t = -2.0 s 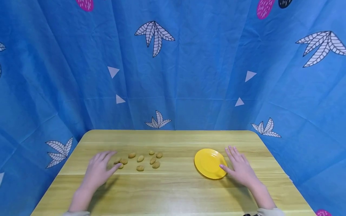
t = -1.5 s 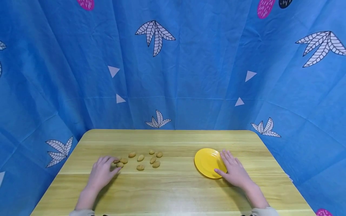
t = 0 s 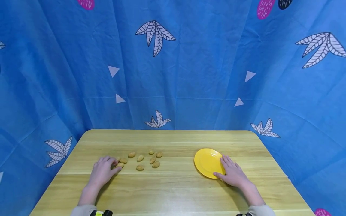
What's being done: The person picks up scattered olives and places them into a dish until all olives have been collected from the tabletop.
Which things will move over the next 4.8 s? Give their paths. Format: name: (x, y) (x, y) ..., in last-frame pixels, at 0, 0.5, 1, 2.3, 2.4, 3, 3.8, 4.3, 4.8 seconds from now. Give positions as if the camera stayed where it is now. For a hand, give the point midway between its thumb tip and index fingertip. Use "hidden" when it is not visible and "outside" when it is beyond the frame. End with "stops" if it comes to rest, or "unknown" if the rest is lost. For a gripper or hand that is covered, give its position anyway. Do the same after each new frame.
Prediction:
tan olive: (120, 164) (122, 163) (129, 158) (169, 156) (172, 156) (182, 157) (196, 158) (203, 156) (209, 156)
left hand: (122, 165) (124, 162) (131, 159) (169, 156) (172, 156) (183, 157) (196, 158) (203, 157) (209, 157)

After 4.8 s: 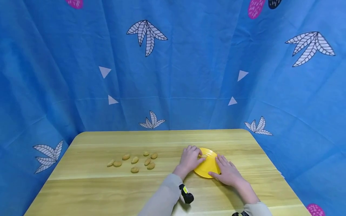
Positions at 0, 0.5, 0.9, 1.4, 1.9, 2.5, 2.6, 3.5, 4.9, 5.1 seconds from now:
left hand: (204, 156) (206, 156) (207, 155) (206, 154) (202, 154) (193, 157) (191, 158) (170, 158) (154, 163) (153, 164)

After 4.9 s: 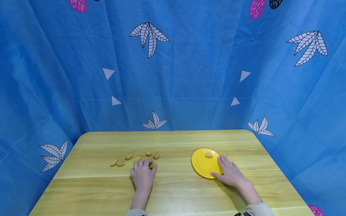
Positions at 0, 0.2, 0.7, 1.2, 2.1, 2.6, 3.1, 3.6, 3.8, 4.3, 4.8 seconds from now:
tan olive: (153, 166) (153, 166) (154, 165) (162, 164) (185, 162) (195, 161) (203, 159) (207, 160) (208, 159) (210, 160) (213, 159)
left hand: (156, 163) (156, 164) (156, 163) (164, 164) (187, 162) (197, 161) (204, 159) (208, 159) (210, 158) (211, 158) (213, 158)

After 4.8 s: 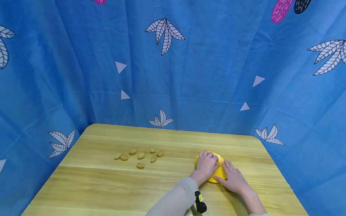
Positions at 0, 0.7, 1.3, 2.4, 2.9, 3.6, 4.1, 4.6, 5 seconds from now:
left hand: (219, 162) (218, 160) (212, 160) (188, 159) (172, 158) (154, 160) (145, 162) (143, 165) (143, 165)

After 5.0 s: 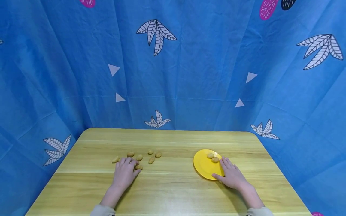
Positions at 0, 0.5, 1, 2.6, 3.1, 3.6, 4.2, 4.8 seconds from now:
tan olive: (138, 167) (139, 167) (143, 165) (178, 159) (194, 161) (204, 163) (210, 162) (211, 161)
left hand: (141, 166) (142, 166) (147, 164) (181, 159) (195, 161) (205, 162) (210, 162) (212, 161)

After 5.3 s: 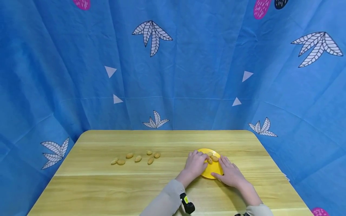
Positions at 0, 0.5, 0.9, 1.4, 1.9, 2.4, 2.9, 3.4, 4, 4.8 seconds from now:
tan olive: (150, 161) (150, 161) (150, 161) (150, 161) (150, 161) (150, 161) (150, 161) (151, 160) (157, 159) (174, 159)
left hand: (209, 160) (204, 158) (196, 157) (181, 156) (167, 154) (156, 155) (154, 158) (154, 158) (161, 157) (177, 158)

